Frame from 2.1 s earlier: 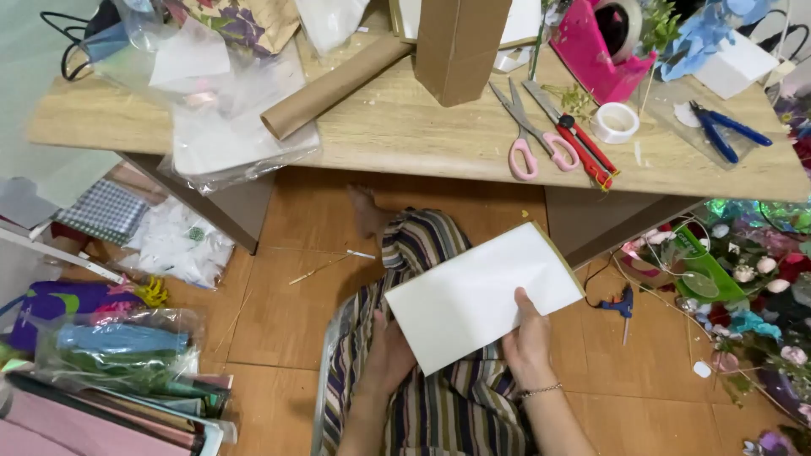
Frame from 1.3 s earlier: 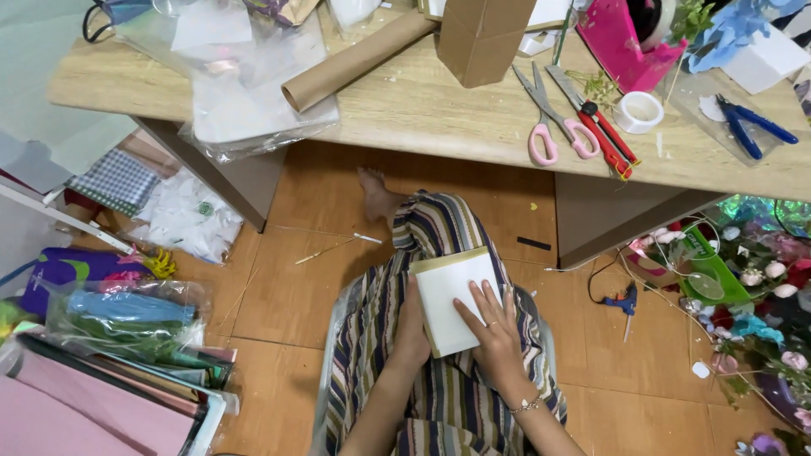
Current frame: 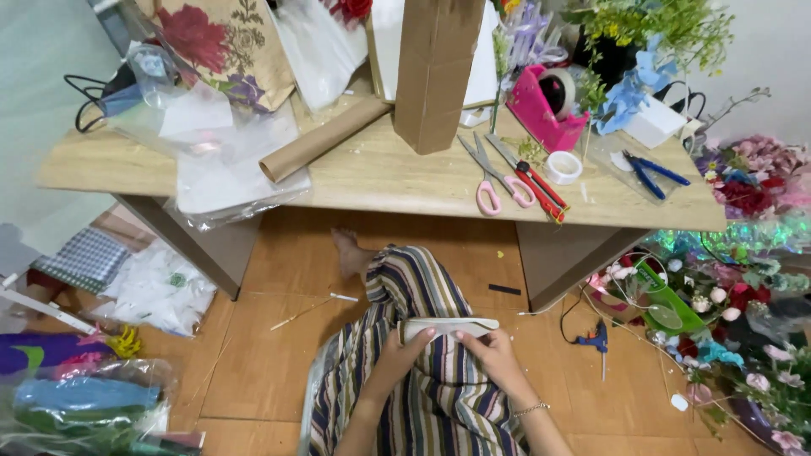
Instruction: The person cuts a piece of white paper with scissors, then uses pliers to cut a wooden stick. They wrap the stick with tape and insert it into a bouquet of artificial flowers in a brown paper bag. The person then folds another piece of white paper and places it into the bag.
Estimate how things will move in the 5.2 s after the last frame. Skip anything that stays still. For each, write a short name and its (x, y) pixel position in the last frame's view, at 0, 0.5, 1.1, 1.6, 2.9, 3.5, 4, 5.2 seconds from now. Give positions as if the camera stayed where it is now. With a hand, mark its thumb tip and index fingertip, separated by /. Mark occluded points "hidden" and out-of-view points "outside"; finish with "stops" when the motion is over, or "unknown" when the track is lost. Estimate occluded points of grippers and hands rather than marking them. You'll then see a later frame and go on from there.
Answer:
white paper with gold border: (449, 328) (445, 326) (405, 302) (365, 304) (392, 307) (441, 321) (455, 325) (459, 328)
red utility knife: (532, 181) (532, 181) (532, 181) (528, 171) (544, 310) (522, 439) (508, 394) (509, 390)
left hand: (433, 328)/(428, 323) (435, 329)/(435, 326) (393, 317)/(395, 317) (363, 314)/(359, 312) (380, 319)/(386, 317) (424, 331)/(427, 331) (433, 336)/(434, 330) (432, 336)/(434, 331)
right hand: (457, 333)/(455, 338) (452, 328)/(453, 332) (494, 272)/(492, 256) (526, 188)/(537, 176) (543, 313)/(541, 305) (516, 422)/(499, 417) (489, 384)/(495, 387) (492, 384)/(495, 386)

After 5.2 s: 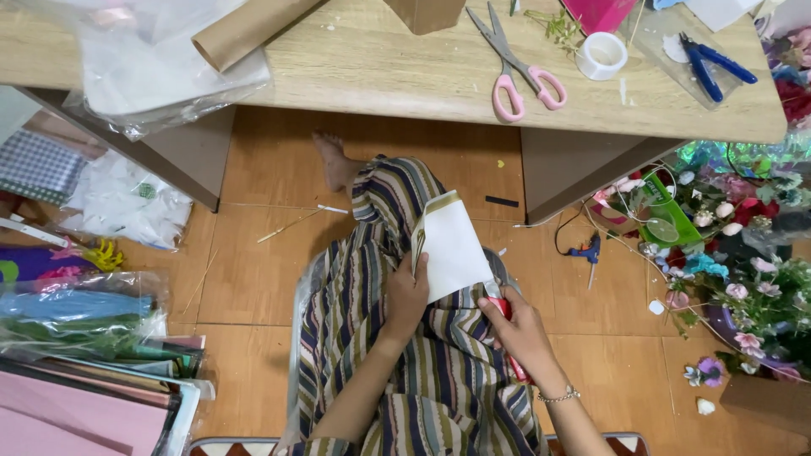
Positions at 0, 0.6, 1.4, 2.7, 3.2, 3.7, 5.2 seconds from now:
red utility knife: (501, 312) (503, 309) (499, 309) (495, 303) (506, 308) (498, 300) (499, 289)
right hand: (483, 305)/(486, 306) (483, 301)/(486, 304) (487, 310)/(492, 310) (483, 305)/(490, 304) (495, 311)/(501, 314) (487, 305)/(494, 305) (488, 296)/(496, 298)

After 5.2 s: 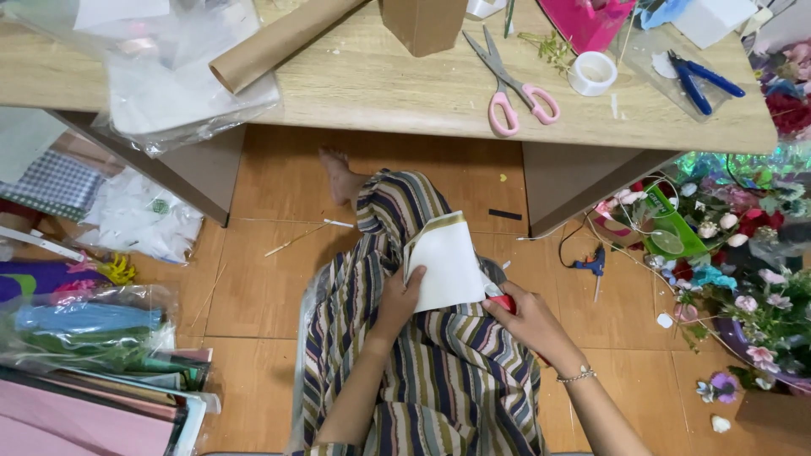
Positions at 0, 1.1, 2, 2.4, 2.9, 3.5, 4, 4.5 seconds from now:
white paper with gold border: (445, 262) (448, 269) (444, 268) (444, 268) (442, 269) (429, 261) (456, 149) (525, 44)
red utility knife: (501, 301) (505, 309) (496, 296) (499, 294) (491, 278) (663, 266) (672, 127) (665, 61)
left hand: (424, 260)/(425, 276) (427, 264)/(423, 285) (427, 262)/(423, 283) (426, 265)/(426, 281) (425, 265)/(426, 282) (409, 260)/(400, 281) (420, 141)/(415, 136) (520, 38)/(500, 62)
right hand: (490, 308)/(499, 310) (496, 315)/(498, 313) (480, 299)/(484, 299) (487, 299)/(490, 297) (477, 283)/(476, 277) (657, 243)/(658, 258) (660, 136)/(679, 123) (645, 88)/(668, 60)

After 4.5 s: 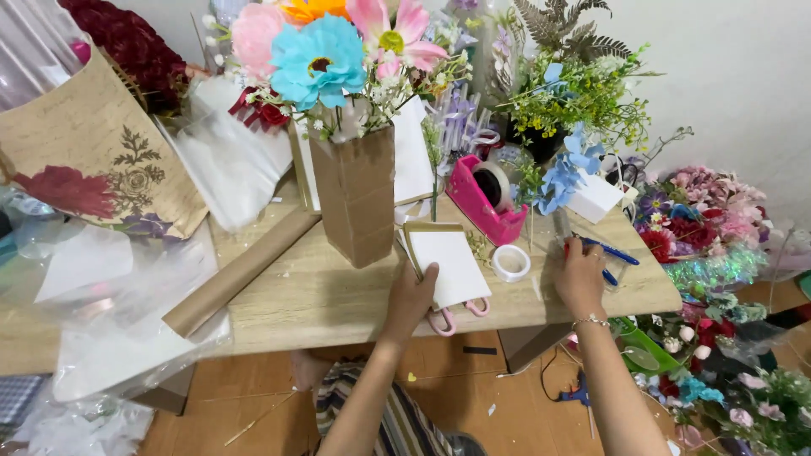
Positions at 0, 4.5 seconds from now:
left hand: (439, 263)/(429, 274) (405, 146)/(400, 132)
right hand: (559, 268)/(570, 244) outside

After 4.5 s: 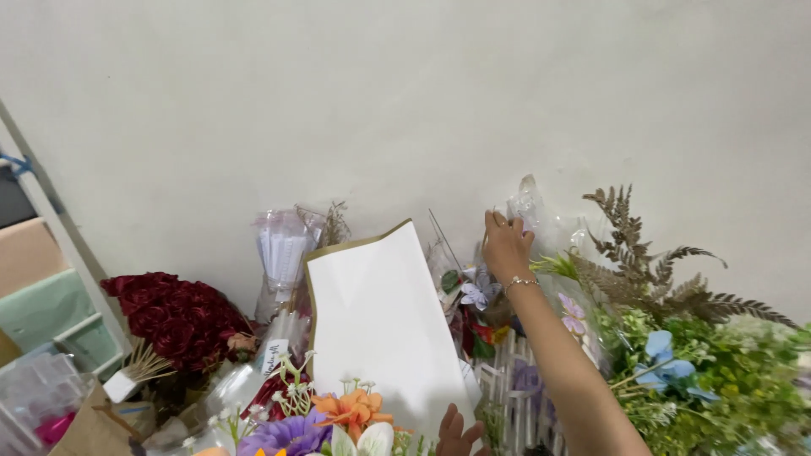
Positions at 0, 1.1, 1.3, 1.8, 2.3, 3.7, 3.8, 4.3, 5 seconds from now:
left hand: (459, 454)/(454, 415) outside outside outside outside outside outside outside outside
right hand: (495, 235)/(488, 214) outside outside outside outside outside outside outside outside

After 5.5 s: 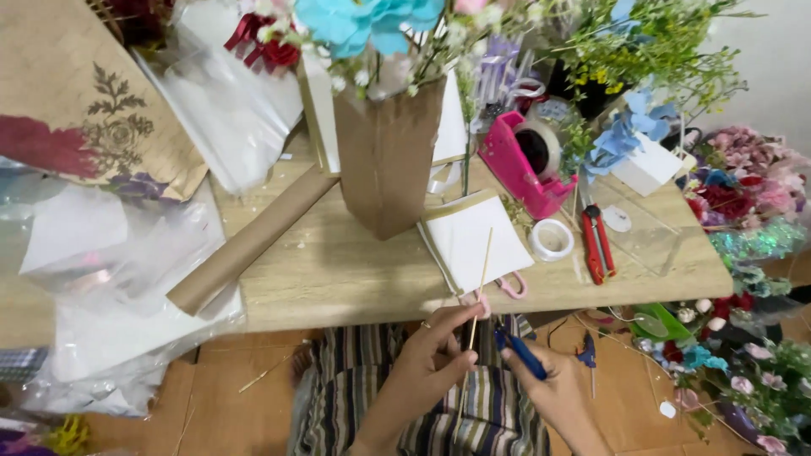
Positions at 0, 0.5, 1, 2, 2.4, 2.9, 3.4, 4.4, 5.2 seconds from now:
thin wooden stick: (475, 319) (460, 372) (456, 375) (458, 378) (459, 378) (457, 379) (455, 385) (451, 379) (456, 386)
blue-handled pliers: (518, 350) (492, 394) (494, 391) (487, 398) (488, 399) (488, 397) (486, 401) (478, 387) (478, 391)
left hand: (478, 349)/(486, 305) (464, 402)/(473, 346) (457, 406)/(469, 347) (462, 404)/(473, 349) (463, 406)/(474, 351) (462, 408)/(473, 353) (462, 413)/(475, 359) (460, 398)/(468, 340) (466, 405)/(479, 351)
right hand: (505, 351)/(531, 378) (479, 398)/(496, 427) (484, 399)/(490, 420) (474, 409)/(468, 397) (474, 406)/(470, 394) (473, 406)/(473, 401) (477, 420)/(464, 393) (459, 409)/(461, 404) (457, 401)/(475, 412)

